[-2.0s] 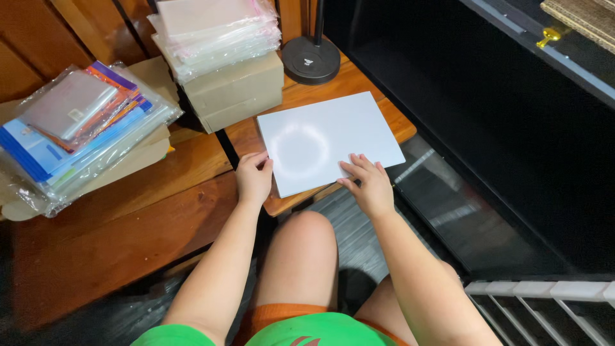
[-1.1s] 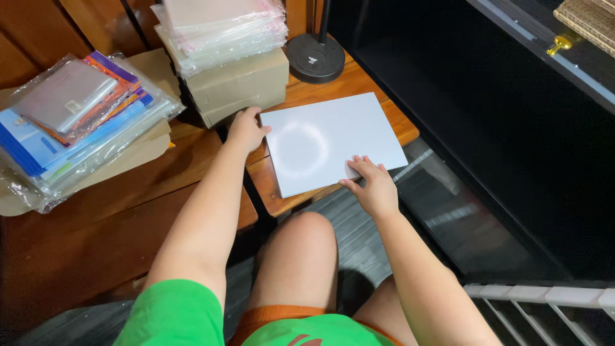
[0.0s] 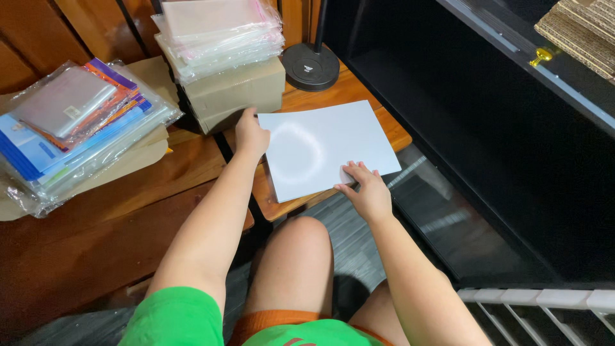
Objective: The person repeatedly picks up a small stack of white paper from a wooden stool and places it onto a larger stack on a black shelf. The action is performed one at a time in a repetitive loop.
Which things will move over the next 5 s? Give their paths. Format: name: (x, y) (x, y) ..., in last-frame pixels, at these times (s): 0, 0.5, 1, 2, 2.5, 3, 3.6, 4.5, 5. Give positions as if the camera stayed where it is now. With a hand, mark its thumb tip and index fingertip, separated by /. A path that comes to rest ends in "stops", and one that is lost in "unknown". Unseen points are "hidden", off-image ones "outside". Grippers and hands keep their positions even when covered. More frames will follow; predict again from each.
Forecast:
glossy white paper sheet: (329, 150) (327, 149) (329, 142) (327, 147) (329, 146) (330, 147) (329, 146) (345, 152) (431, 85)
left hand: (266, 131)/(252, 111) (280, 177)/(267, 167) (283, 175)/(271, 168) (279, 186)/(270, 177) (280, 182)/(267, 170) (273, 174)/(266, 162) (276, 172)/(265, 160) (284, 166)/(276, 146) (334, 129)/(312, 62)
right hand: (336, 187)/(343, 169) (333, 187)/(343, 170) (302, 196)/(294, 193) (396, 157)/(404, 156) (395, 158)/(400, 153) (393, 171)/(398, 165) (387, 170)/(391, 173) (409, 186)/(412, 173) (548, 144)/(558, 118)

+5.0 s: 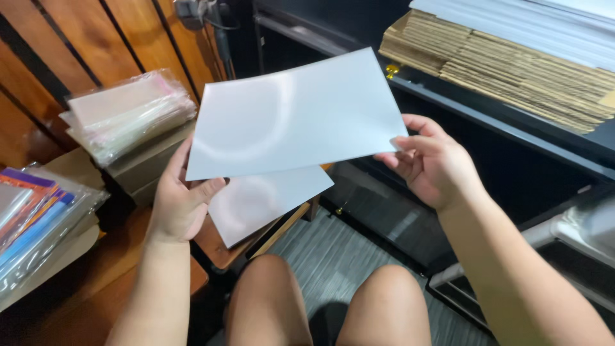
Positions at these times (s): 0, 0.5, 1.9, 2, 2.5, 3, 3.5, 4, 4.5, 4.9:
glossy white paper sheet: (296, 120) outside outside outside outside outside outside outside outside hidden
left hand: (228, 175)/(197, 126) (309, 43)/(291, 1) outside outside outside outside outside (405, 5)/(408, 3) (266, 172)/(264, 168) (213, 221)/(209, 215)
right hand: (398, 140)/(399, 119) (559, 45)/(570, 15) outside outside outside outside outside outside (495, 119)/(499, 110) (360, 166)/(357, 159)

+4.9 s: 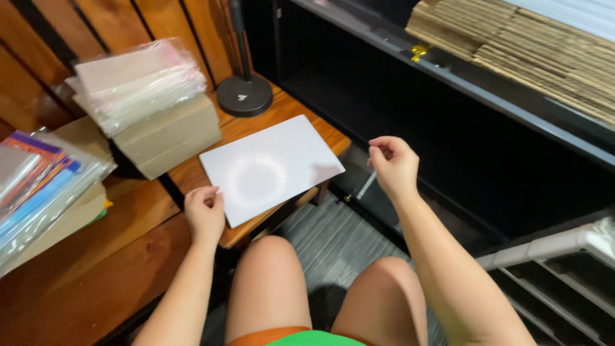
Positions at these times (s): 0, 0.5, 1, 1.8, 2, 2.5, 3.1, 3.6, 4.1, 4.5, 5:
left hand: (219, 195)/(215, 188) (227, 199)/(216, 190) (226, 197)/(217, 188) (223, 175)/(206, 153) (220, 175)/(204, 154) (220, 173)/(203, 150) (236, 196)/(213, 182) (234, 213)/(214, 195) (233, 211)/(215, 192) (231, 212)/(214, 194) (228, 211)/(214, 197)
right hand: (373, 149)/(370, 142) (292, 202)/(293, 185) (291, 200)/(295, 182) (291, 198)/(295, 181) (291, 198)/(296, 182) (291, 199)/(297, 182) (290, 197)/(298, 183) (281, 201)/(286, 207) (267, 204)/(262, 208) (304, 183)/(302, 189) (346, 161)/(345, 163)

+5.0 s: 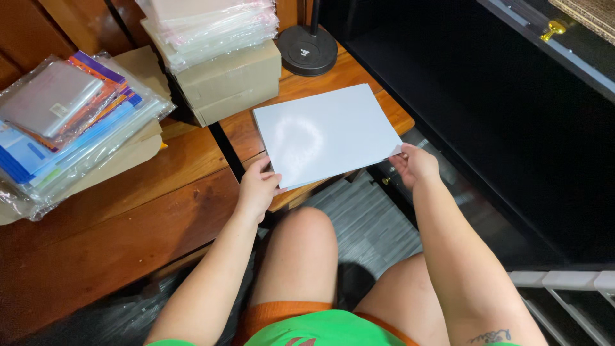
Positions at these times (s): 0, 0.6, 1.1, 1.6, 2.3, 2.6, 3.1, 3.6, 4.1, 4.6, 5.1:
glossy white paper sheet: (328, 135) (332, 135) (334, 137) (333, 138) (333, 137) (333, 137) (333, 137) (338, 134) (477, 48) hidden hidden
left hand: (279, 175)/(265, 158) (283, 174)/(267, 153) (276, 162)/(265, 146) (282, 166)/(265, 148) (281, 165)/(264, 148) (279, 162)/(263, 149) (279, 164)/(266, 151) (274, 155)/(263, 138) (305, 81)/(294, 39) outside outside
right hand: (404, 142)/(402, 145) (396, 145)/(400, 142) (396, 162)/(398, 160) (393, 165)/(396, 164) (393, 165)/(396, 164) (393, 159)/(397, 160) (397, 160)/(397, 150) (403, 163)/(406, 147) (529, 118)/(536, 88) outside outside

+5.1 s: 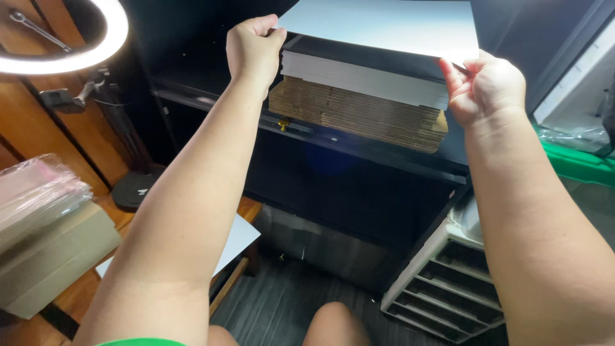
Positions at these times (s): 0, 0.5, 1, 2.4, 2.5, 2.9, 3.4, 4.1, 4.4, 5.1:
glossy white paper sheet: (380, 23) (386, 33) (381, 41) (373, 69) (373, 69) (373, 69) (373, 69) hidden hidden hidden
glossy white paper sheet: (238, 236) (238, 236) (238, 236) (238, 236) (238, 236) (238, 236) (238, 236) (238, 236) (238, 236) (155, 266)
left hand: (283, 31)/(275, 18) (289, 37)/(284, 30) (289, 44)/(286, 38) (291, 71)/(281, 44) (292, 86)/(278, 57) (255, 197)/(249, 177) (148, 284)/(140, 272) (135, 304)/(127, 297) (132, 303)/(125, 297) (126, 303)/(120, 297)
right hand: (468, 69)/(473, 49) (460, 62)/(467, 44) (457, 59)/(463, 44) (466, 74)/(463, 69) (453, 82)/(454, 74) (454, 78)/(457, 74) (404, 138)/(408, 125) (200, 297)/(192, 273) stops

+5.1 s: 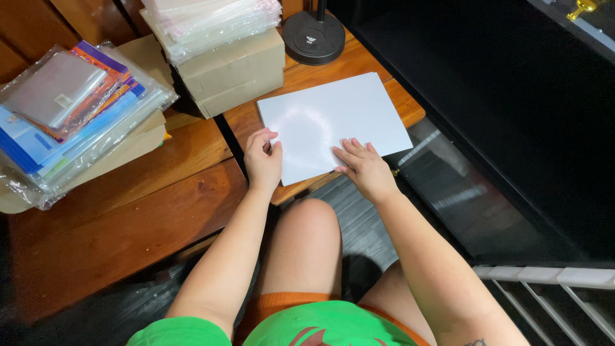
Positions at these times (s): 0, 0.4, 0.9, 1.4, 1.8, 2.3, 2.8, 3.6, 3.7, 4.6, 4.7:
left hand: (278, 143)/(276, 136) (275, 147)/(269, 139) (284, 158)/(271, 147) (285, 162)/(271, 148) (286, 162)/(271, 149) (286, 163)/(271, 148) (288, 164)/(270, 148) (287, 152)/(274, 136) stops
right hand: (335, 170)/(333, 149) (336, 166)/(334, 149) (336, 166)/(334, 149) (318, 178)/(311, 182) (318, 173)/(310, 174) (382, 149)/(379, 154) (404, 134)/(408, 134) (409, 149)/(414, 141) (408, 151)/(414, 143) (403, 159)/(405, 156) (404, 159)/(406, 154)

